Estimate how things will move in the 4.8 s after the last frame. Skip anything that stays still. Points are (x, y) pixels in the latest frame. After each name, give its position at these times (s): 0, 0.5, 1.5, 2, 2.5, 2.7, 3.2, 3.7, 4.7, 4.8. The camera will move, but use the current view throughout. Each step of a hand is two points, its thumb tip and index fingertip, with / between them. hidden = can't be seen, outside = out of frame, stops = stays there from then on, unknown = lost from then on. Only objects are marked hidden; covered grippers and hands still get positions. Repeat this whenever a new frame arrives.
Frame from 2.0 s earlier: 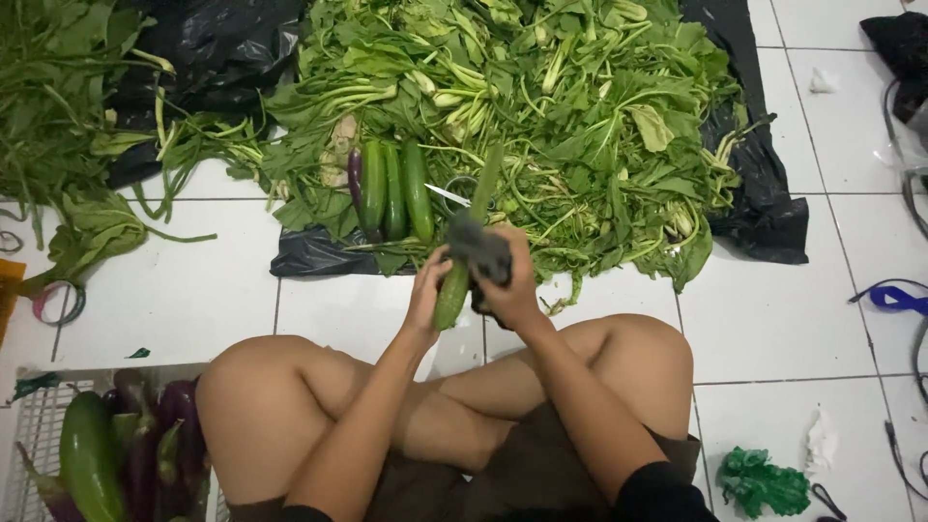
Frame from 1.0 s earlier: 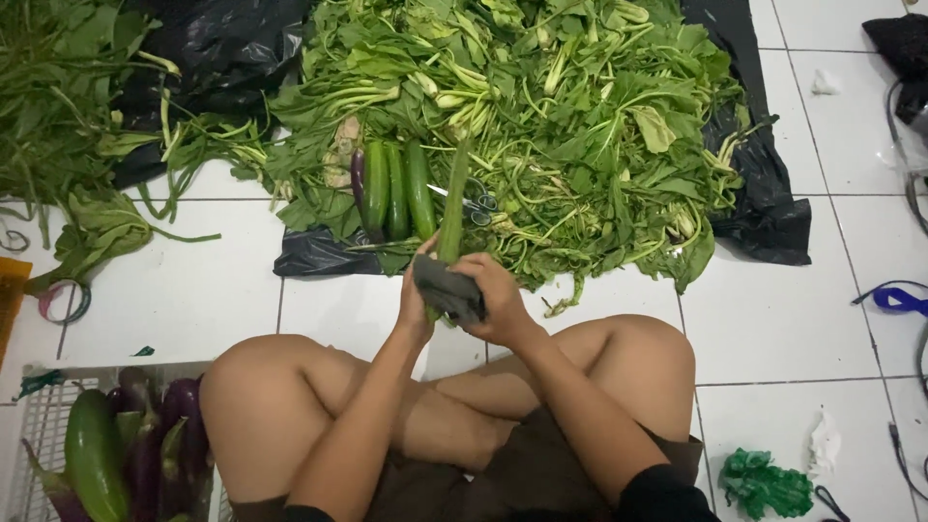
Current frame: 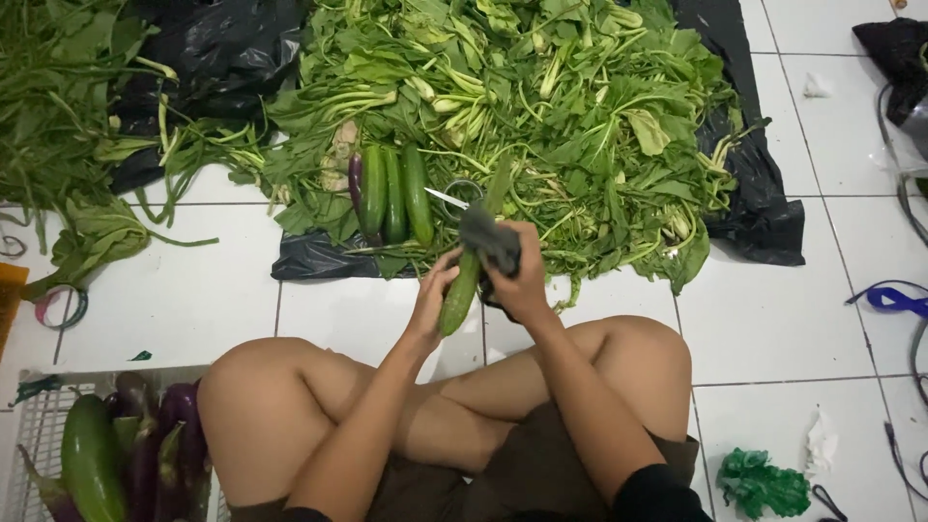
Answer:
long green ridged gourd: (477, 245) (454, 230) (481, 246) (460, 235) (459, 234) (450, 232) (467, 234) (478, 245) (463, 237) (450, 234)
dark gray cloth: (490, 244) (454, 289) (496, 237) (461, 279) (459, 279) (452, 285) (469, 263) (491, 238) (463, 274) (448, 295)
left hand: (456, 270)/(463, 250) (427, 254)/(440, 236) (459, 270)/(466, 249) (427, 258)/(443, 245) (431, 255)/(443, 241) (422, 251)/(436, 236) (441, 263)/(449, 243) (459, 268)/(465, 246) (438, 260)/(448, 244) (430, 257)/(440, 240)
right hand: (481, 252)/(498, 226) (450, 311)/(456, 267) (491, 241)/(501, 222) (456, 296)/(462, 257) (451, 295)/(460, 259) (449, 308)/(455, 265) (459, 282)/(475, 244) (484, 247)/(499, 223) (454, 294)/(465, 254) (443, 311)/(446, 272)

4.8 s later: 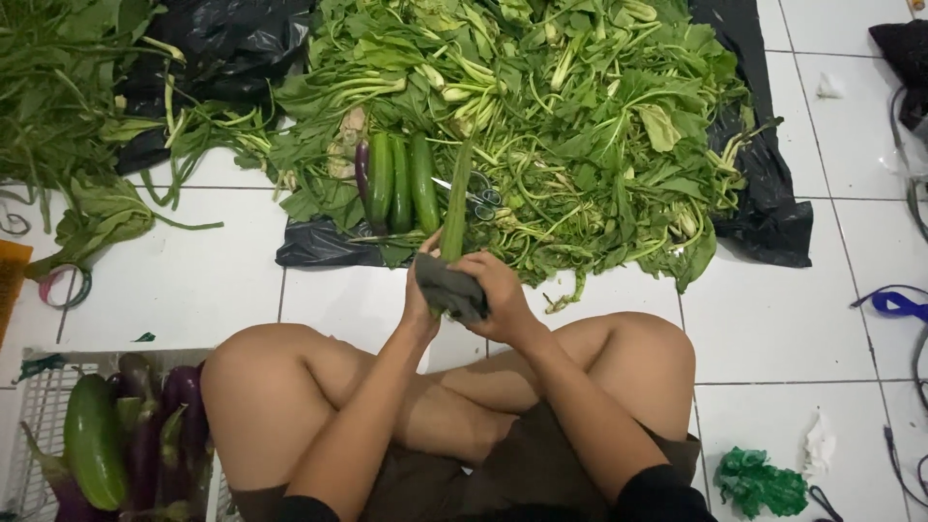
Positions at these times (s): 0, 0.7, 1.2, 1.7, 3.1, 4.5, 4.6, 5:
long green ridged gourd: (452, 228) (464, 230) (480, 238) (457, 228) (467, 266) (464, 283) (464, 278) (470, 267)
dark gray cloth: (450, 289) (464, 271) (495, 238) (454, 289) (470, 311) (456, 336) (453, 340) (455, 361)
left hand: (431, 250)/(441, 233) (433, 254)/(443, 239) (460, 264)/(466, 243) (437, 253)/(444, 232) (440, 300)/(448, 281) (428, 320)/(441, 304) (430, 314)/(444, 299) (432, 303)/(448, 293)
right hand: (444, 304)/(449, 266) (454, 292)/(464, 250) (486, 246)/(499, 220) (449, 310)/(454, 267) (464, 323)/(490, 293) (462, 345)/(456, 314) (447, 360)/(454, 317) (451, 382)/(459, 334)

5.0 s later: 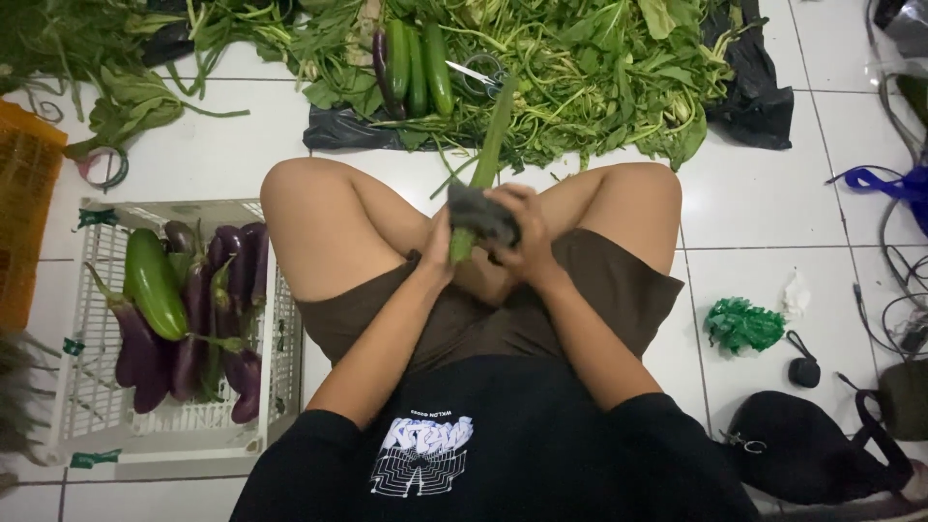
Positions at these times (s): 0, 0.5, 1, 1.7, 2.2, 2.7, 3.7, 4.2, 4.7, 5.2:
long green ridged gourd: (486, 167) (484, 178) (482, 175) (474, 184) (492, 188) (486, 183) (493, 191) (489, 191) (472, 178) (491, 181)
dark gray cloth: (483, 218) (475, 231) (476, 229) (468, 239) (508, 197) (497, 203) (506, 205) (512, 191) (461, 249) (491, 217)
right hand: (479, 236)/(486, 193) (474, 255)/(479, 208) (474, 251)/(479, 207) (475, 268)/(473, 217) (498, 212)/(519, 179) (491, 213)/(511, 180) (495, 223)/(517, 187) (507, 199)/(523, 172) (457, 278)/(462, 228) (483, 242)/(498, 198)

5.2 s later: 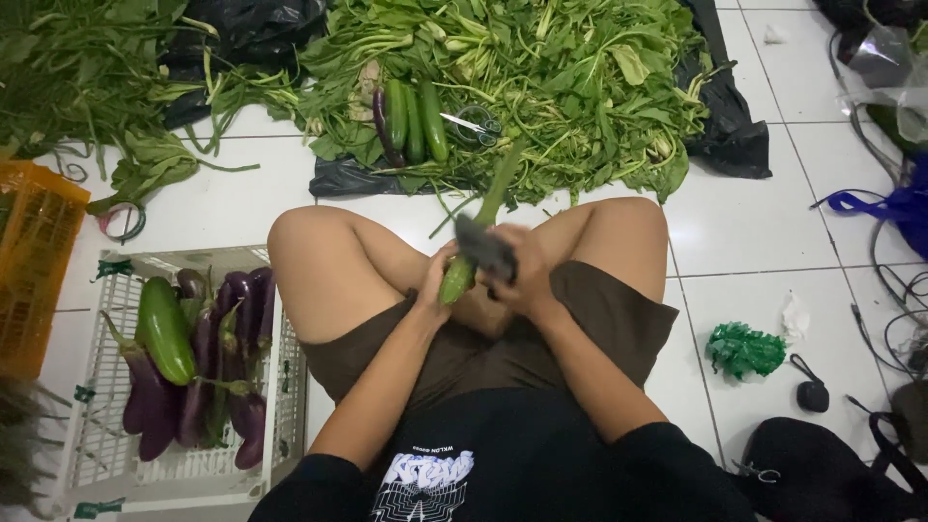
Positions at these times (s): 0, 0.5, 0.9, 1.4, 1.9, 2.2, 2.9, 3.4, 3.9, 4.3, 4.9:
long green ridged gourd: (486, 219) (486, 223) (467, 222) (482, 225) (484, 223) (486, 229) (485, 232) (473, 223) (471, 223) (484, 226) (440, 204)
dark gray cloth: (486, 249) (502, 229) (453, 290) (490, 246) (494, 241) (497, 241) (510, 226) (475, 258) (459, 289) (496, 240) (497, 239)
left hand: (461, 244)/(468, 236) (463, 243)/(469, 238) (450, 243)/(460, 237) (454, 246)/(465, 239) (458, 244)/(468, 240) (463, 245)/(471, 239) (465, 247)/(476, 242) (442, 244)/(455, 242) (466, 269)/(459, 250) (463, 248)/(472, 239) (434, 236)/(441, 220)
right hand: (480, 272)/(492, 232) (500, 239)/(510, 213) (457, 313)/(454, 273) (483, 261)/(499, 228) (487, 248)/(502, 220) (486, 259)/(506, 224) (505, 231)/(522, 206) (476, 278)/(482, 236) (461, 318)/(461, 269) (492, 255)/(504, 221) (513, 255)/(515, 195)

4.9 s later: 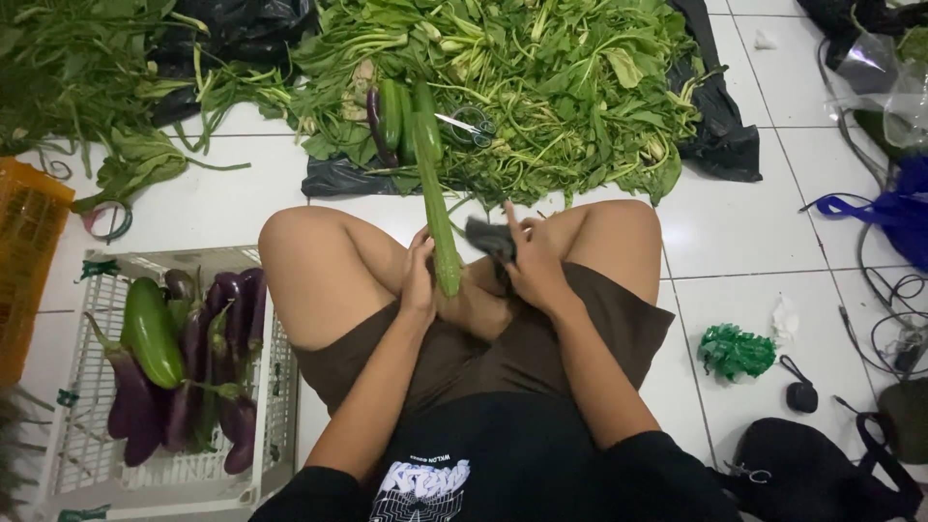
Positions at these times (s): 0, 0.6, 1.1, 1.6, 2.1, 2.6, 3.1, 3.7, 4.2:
long green ridged gourd: (435, 206) (443, 204) (423, 206) (433, 192) (419, 192) (457, 162) (478, 139) (540, 69) (493, 102)
dark gray cloth: (492, 242) (482, 278) (486, 263) (488, 252) (505, 239) (500, 267) (501, 270) (495, 256) (491, 260)
left hand: (429, 238)/(435, 223) (431, 242)/(439, 226) (470, 251)/(450, 245) (487, 259)/(459, 246) (477, 253)/(449, 238) (495, 246)/(475, 224) (509, 243)/(484, 196) (531, 196)/(494, 130) (519, 206)/(491, 177)
right hand: (508, 258)/(511, 199) (504, 287)/(505, 260) (490, 241)/(492, 213) (496, 231)/(501, 201) (545, 190)/(561, 159) (511, 239)/(511, 193) (533, 218)/(525, 190) (495, 260)/(493, 248) (502, 242)/(504, 239)

